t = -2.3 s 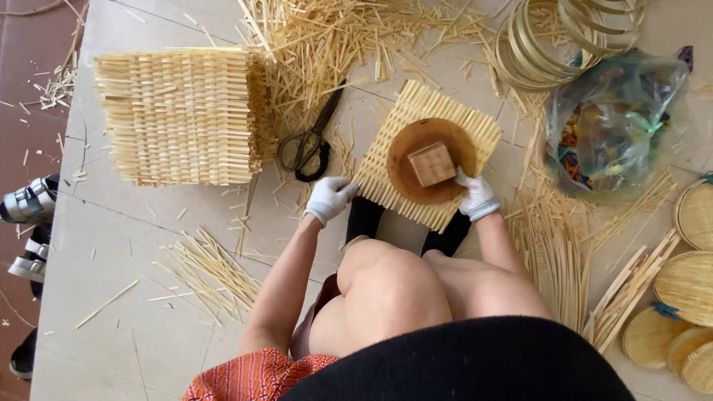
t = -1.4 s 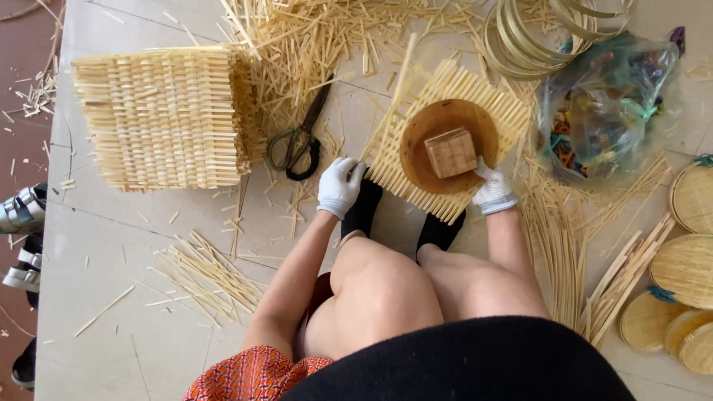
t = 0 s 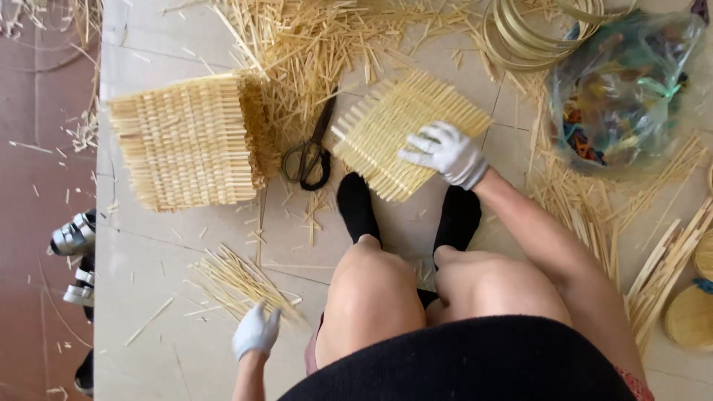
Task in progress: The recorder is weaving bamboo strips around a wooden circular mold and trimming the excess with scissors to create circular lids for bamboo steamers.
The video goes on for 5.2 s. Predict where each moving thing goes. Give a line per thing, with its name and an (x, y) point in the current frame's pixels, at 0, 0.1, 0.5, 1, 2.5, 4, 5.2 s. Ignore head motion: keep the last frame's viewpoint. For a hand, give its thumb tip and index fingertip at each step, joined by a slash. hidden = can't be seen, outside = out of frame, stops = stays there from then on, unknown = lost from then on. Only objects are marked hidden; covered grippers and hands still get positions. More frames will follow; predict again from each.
woven bamboo mat: (410, 134) (409, 145) (414, 152) (414, 133) (410, 150) stops
left hand: (279, 307)/(266, 304) (298, 267)/(290, 256) (384, 184)/(402, 163) (383, 179)/(408, 146) (389, 158)/(401, 131) (393, 149)/(398, 104) (389, 145)/(389, 104)
right hand: (426, 155)/(400, 152) (423, 165)/(396, 163) (441, 172)/(415, 177) (428, 192)/(424, 143) (431, 161)/(434, 107) stops

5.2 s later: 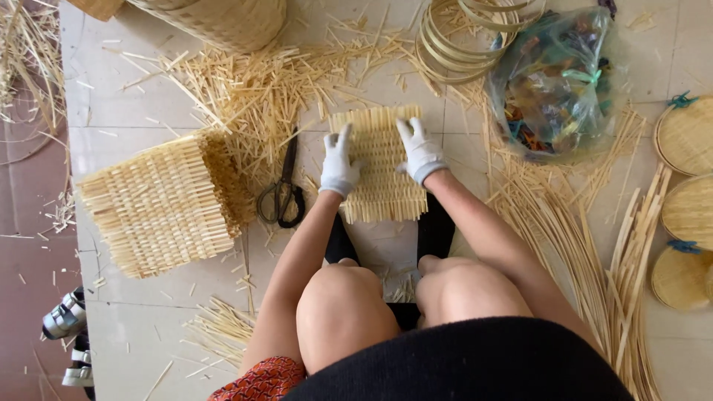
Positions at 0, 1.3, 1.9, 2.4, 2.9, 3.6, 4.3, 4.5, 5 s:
thin bamboo hoop: hidden hidden hidden hidden hidden (484, 15) (403, 115) (395, 131) (383, 141)
left hand: (359, 163)/(350, 125) (382, 206)/(379, 167) (352, 173)/(359, 152) (350, 172)/(338, 162) (362, 181)/(370, 161) (365, 185)/(372, 166) (341, 153)/(335, 134) (365, 159)/(344, 134) (349, 166)/(344, 148)
right hand: (399, 170)/(399, 118) (355, 143)/(365, 127) (396, 163)/(419, 149) (404, 165)/(411, 148) (397, 167)/(417, 153) (459, 39)/(461, 36) (436, 164)/(421, 157) (430, 174)/(416, 169) (427, 136)/(426, 82)

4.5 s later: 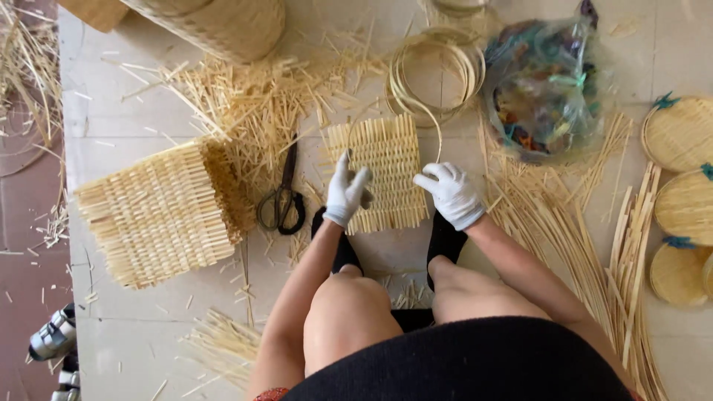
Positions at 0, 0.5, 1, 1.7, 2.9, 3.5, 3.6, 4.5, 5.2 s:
woven bamboo mat: (375, 174) (375, 174) (375, 174) (365, 177) (367, 175) (367, 175) (367, 175) (372, 181) (376, 200)
thin bamboo hoop: (394, 143) (382, 153) (378, 166) (337, 180) (353, 173) (370, 177) (370, 177) (375, 182) (379, 205)
bundle of bamboo hoops: (436, 76) (436, 76) (451, 48) (438, 62) stops
left hand: (365, 170)/(344, 147) (350, 178)/(344, 161) (344, 186)/(333, 166) (312, 205)/(312, 196) (315, 194)/(311, 181) (331, 180)/(327, 172) (331, 180)/(327, 172) (340, 186)/(334, 170) (342, 206)/(336, 191)
right hand: (430, 184)/(416, 179) (425, 147)/(422, 95) (442, 98)/(451, 72) (403, 174)/(416, 157) (406, 167)/(406, 155) (405, 169)/(407, 158) (404, 169)/(406, 158) (411, 174)/(412, 160) (413, 198)/(414, 181)

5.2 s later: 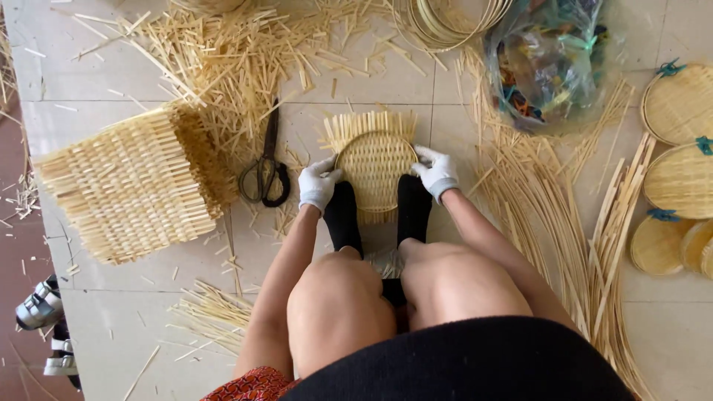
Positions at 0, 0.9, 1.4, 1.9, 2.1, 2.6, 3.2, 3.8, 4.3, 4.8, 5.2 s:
woven bamboo mat: (375, 167) (380, 175) (379, 177) (378, 175) (378, 173) (380, 173) (381, 177) (383, 174) (379, 174) (384, 179) (378, 176)
left hand: (339, 172)/(333, 156) (371, 151)/(379, 132) (368, 151)/(376, 135) (370, 154)/(378, 134) (361, 152)/(363, 133) (363, 151)/(363, 140) (370, 146)/(374, 137) (368, 145)/(368, 137) (362, 144)/(369, 128) (368, 148)/(374, 136) (350, 164)/(349, 151)
right hand: (414, 165)/(415, 147) (406, 148)/(394, 135) (401, 145)/(391, 137) (389, 143)/(392, 134) (387, 136)/(393, 129) (387, 130)/(394, 136) (395, 139)/(390, 132) (397, 136)/(387, 127) (380, 125)/(387, 130) (381, 130)/(389, 137) (369, 140)/(363, 126)

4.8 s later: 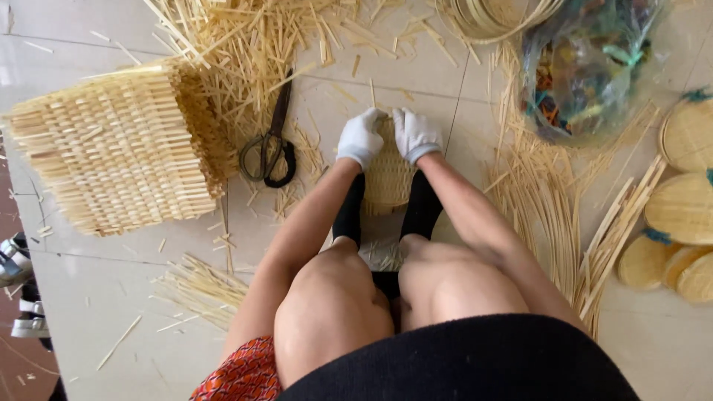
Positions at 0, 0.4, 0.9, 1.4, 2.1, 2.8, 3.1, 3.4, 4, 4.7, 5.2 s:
left hand: (377, 127)/(385, 114) (359, 145)/(361, 130) (358, 147)/(356, 135) (356, 143)/(356, 135) (355, 146)/(363, 129) (352, 142)/(355, 128) (353, 137)/(354, 127) (353, 134)/(355, 128) (364, 139)/(361, 135) (359, 136)/(361, 130) (359, 136)/(363, 125)
right hand: (394, 108)/(399, 117) (382, 119)/(377, 102) (381, 124)/(376, 118) (379, 120)/(378, 117) (372, 137)/(379, 126) (363, 129)/(369, 124) (360, 123)/(369, 121) (359, 120)/(368, 121) (410, 127)/(400, 118) (410, 121)/(402, 116) (425, 132)/(418, 118)

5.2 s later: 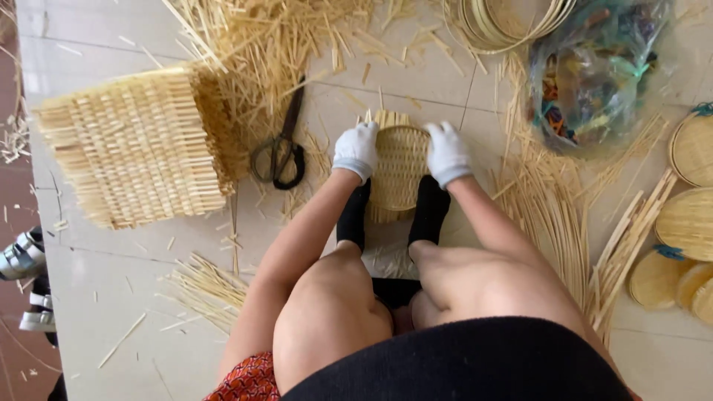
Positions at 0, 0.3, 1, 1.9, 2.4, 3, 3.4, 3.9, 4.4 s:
left hand: (368, 143)/(372, 133) (367, 143)/(371, 133) (357, 158)/(359, 148) (360, 148)/(362, 150) (404, 228)/(402, 225) (380, 201)/(368, 212) (371, 139)/(368, 138) (389, 142)/(393, 133) (382, 139)/(385, 133)
right hand: (433, 141)/(426, 127) (429, 142)/(427, 127) (369, 132)/(370, 127) (364, 127)/(380, 139) (356, 134)/(360, 124) (359, 120)/(371, 131) (436, 155)/(442, 156) (411, 139)/(404, 132) (392, 134)/(400, 133)

